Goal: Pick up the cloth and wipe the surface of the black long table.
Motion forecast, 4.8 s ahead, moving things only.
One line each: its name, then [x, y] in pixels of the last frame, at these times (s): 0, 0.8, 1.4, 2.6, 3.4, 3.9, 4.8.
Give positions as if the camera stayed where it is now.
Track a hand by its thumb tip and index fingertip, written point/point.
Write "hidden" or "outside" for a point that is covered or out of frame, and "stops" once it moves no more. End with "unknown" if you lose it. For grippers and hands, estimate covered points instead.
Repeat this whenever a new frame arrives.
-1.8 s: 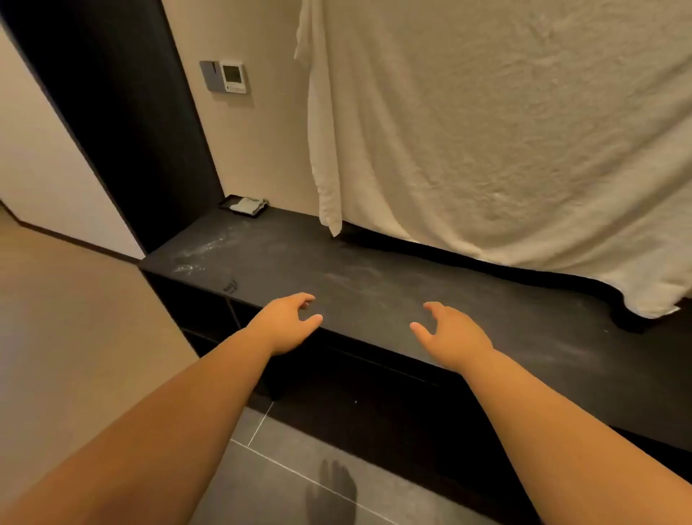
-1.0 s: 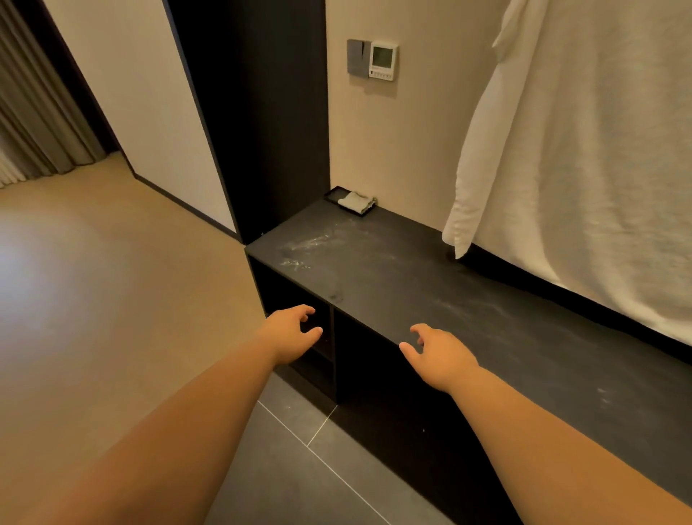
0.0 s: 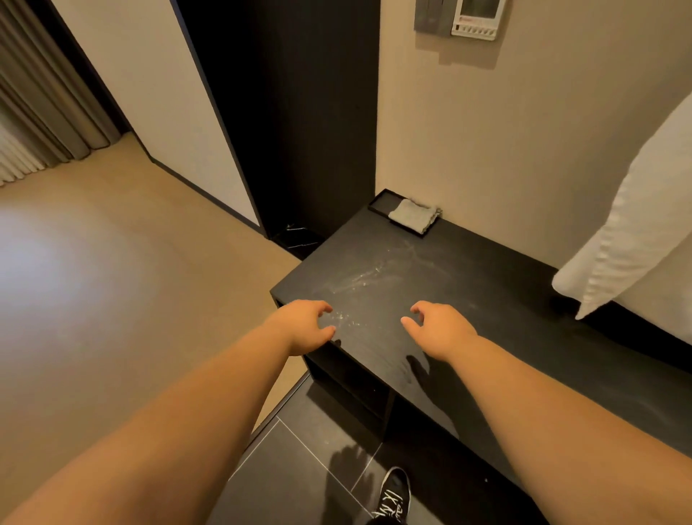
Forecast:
gray cleaning cloth: [414, 214] [414, 214] [414, 214] [392, 245] [409, 246] [382, 232] [384, 233]
left hand: [334, 325]/[329, 306] [339, 245]/[340, 235] [359, 219]/[363, 215] [356, 244]/[363, 226] [350, 248]/[351, 230] [349, 246]/[348, 226] [348, 246]/[343, 222]
right hand: [405, 316]/[413, 307] [394, 243]/[403, 244] [394, 222]/[401, 225] [382, 256]/[390, 257] [396, 248]/[406, 237] [361, 238]/[377, 221] [365, 240]/[378, 223]

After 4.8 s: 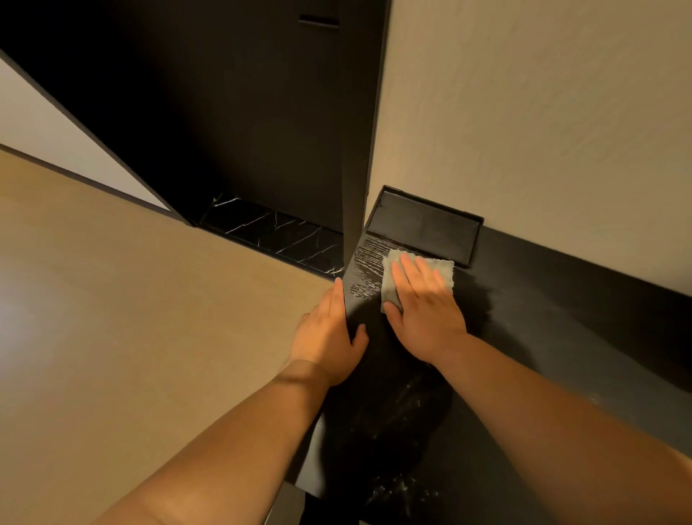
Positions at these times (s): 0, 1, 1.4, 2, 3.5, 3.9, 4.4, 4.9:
gray cleaning cloth: [417, 285] [375, 295] [378, 276] [377, 276] [360, 328] [359, 357] [357, 336] [360, 335]
left hand: [364, 324]/[341, 275] [352, 331]/[327, 292] [347, 335]/[329, 289] [343, 339]/[324, 297] [321, 379]/[305, 360] [319, 379]/[305, 367] [314, 377]/[304, 368] [310, 380]/[305, 373]
right hand: [388, 304]/[399, 264] [355, 317]/[350, 278] [351, 292]/[354, 257] [348, 292]/[352, 257] [347, 360]/[333, 320] [339, 389]/[325, 348] [334, 365]/[325, 322] [337, 360]/[327, 317]

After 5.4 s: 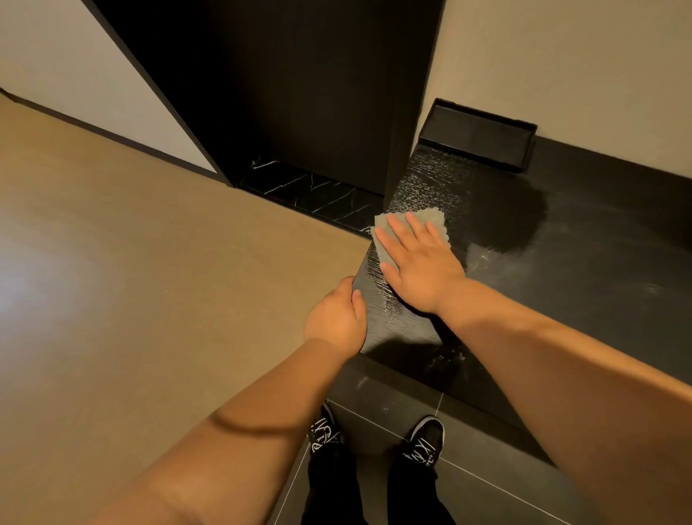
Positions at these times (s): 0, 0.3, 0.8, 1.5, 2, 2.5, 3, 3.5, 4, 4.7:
gray cleaning cloth: [411, 245] [397, 286] [390, 307] [395, 326] [370, 320] [429, 340] [469, 347] [512, 350] [532, 356] [546, 370]
left hand: [356, 287]/[356, 280] [353, 294]/[355, 285] [340, 314]/[339, 288] [335, 309]/[343, 275] [328, 318]/[345, 293] [352, 317]/[351, 298] [366, 312]/[348, 292] [387, 300]/[357, 277] [387, 300]/[366, 283] [389, 300]/[365, 283]
right hand: [385, 260]/[383, 225] [379, 319]/[365, 284] [360, 331]/[361, 290] [362, 337]/[377, 295] [335, 330]/[349, 289] [387, 342]/[409, 303] [429, 360]/[441, 317] [473, 363]/[485, 322] [490, 373]/[504, 329] [496, 373]/[530, 338]

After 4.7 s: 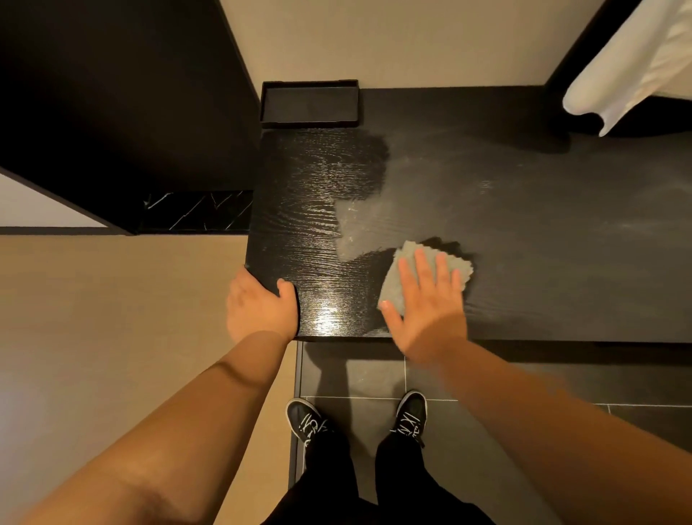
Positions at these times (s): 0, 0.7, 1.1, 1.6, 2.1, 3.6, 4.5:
gray cleaning cloth: [424, 284] [417, 301] [429, 298] [401, 290] [398, 282] [375, 274] [374, 267]
left hand: [280, 279]/[256, 273] [284, 271]/[251, 244] stops
right hand: [387, 303]/[406, 263] [383, 309]/[409, 270] [395, 312]/[414, 268] [367, 313]/[377, 265] [365, 303]/[370, 258] [352, 307]/[346, 260] [348, 300]/[347, 254]

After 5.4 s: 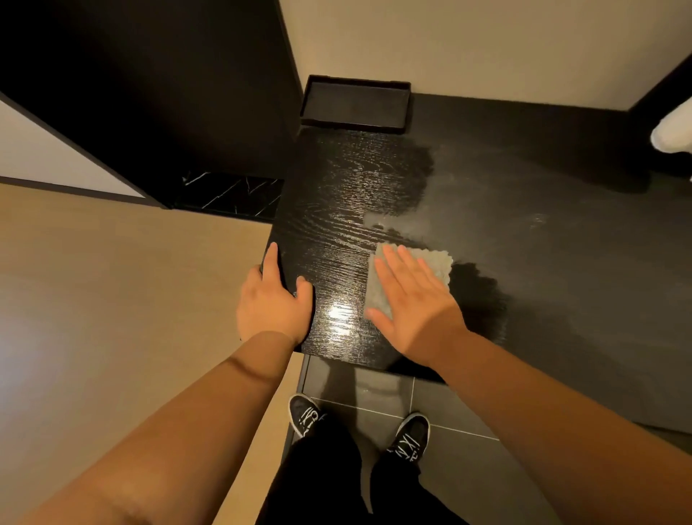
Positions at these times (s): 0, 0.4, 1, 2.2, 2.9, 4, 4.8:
gray cleaning cloth: [409, 283] [415, 243] [410, 242] [388, 266] [440, 241] [453, 191] [437, 207]
left hand: [298, 275]/[270, 244] [297, 275]/[269, 244] [298, 277]/[268, 245] [299, 277]/[270, 246] [299, 277]/[269, 247] [358, 203]/[342, 170] [358, 202]/[344, 168]
right hand: [370, 308]/[384, 256] [375, 260]/[393, 215] [369, 261]/[387, 218] [358, 293]/[361, 247] [402, 259]/[416, 214] [414, 205]/[433, 169] [404, 227]/[413, 186]

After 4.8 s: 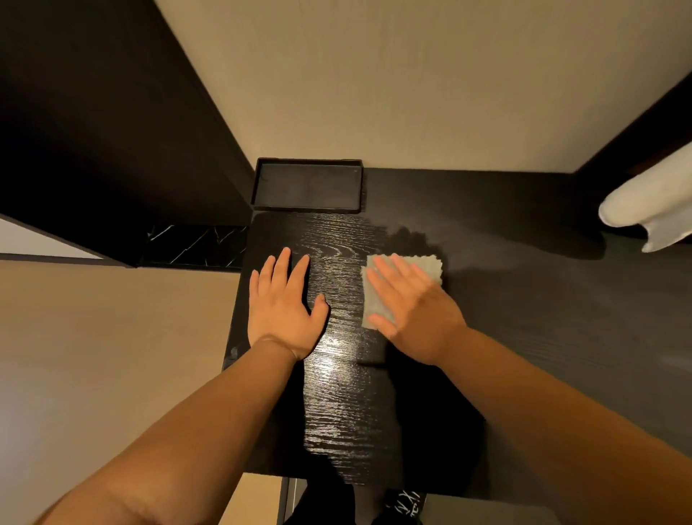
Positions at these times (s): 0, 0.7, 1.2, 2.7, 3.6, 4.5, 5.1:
gray cleaning cloth: [402, 290] [413, 234] [392, 283] [392, 219] [406, 224] [411, 198] [407, 199]
left hand: [320, 293]/[302, 256] [321, 294]/[303, 255] [320, 296]/[303, 260] [327, 254]/[315, 221] [328, 252]/[308, 208] [330, 254]/[313, 208] [330, 254]/[313, 209]
right hand: [370, 315]/[376, 268] [377, 250]/[395, 214] [360, 307]/[367, 260] [361, 242]/[367, 203] [373, 241]/[386, 205] [375, 212]/[392, 181] [385, 217]/[388, 186]

